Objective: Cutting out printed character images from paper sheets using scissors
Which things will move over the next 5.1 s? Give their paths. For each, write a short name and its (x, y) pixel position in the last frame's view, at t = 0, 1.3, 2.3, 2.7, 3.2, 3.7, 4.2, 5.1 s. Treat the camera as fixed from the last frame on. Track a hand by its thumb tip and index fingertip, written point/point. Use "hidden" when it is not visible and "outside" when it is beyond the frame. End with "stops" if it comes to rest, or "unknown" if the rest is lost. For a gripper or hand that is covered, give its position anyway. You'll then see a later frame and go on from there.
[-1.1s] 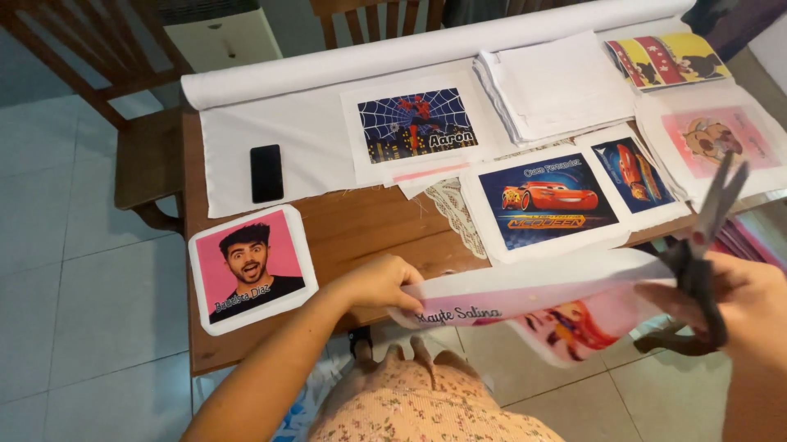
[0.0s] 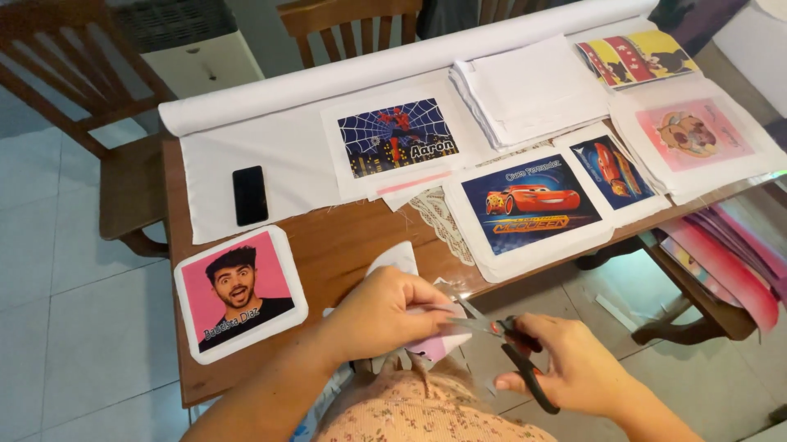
black-handled scissors: (498, 331) (502, 342) (507, 349) (506, 350) (498, 356) (507, 345) (497, 348) (643, 161)
pink "Mayte Salina" character print sheet: (428, 334) (433, 361) (440, 371) (445, 377) (450, 390) (446, 389) (437, 324) (544, 224)
left hand: (453, 323)/(460, 323) (454, 340)/(456, 342) (455, 353)/(450, 350) (459, 356)/(450, 352) (470, 370)/(458, 364) (462, 359)/(451, 360) (403, 300)/(407, 293) (461, 199)/(460, 205)
right hand: (493, 384)/(530, 358) (508, 385)/(549, 370) (515, 391)/(556, 374) (518, 389)/(558, 373) (508, 402)/(555, 377) (500, 394)/(531, 374) (474, 358)/(489, 351) (622, 179)/(632, 174)

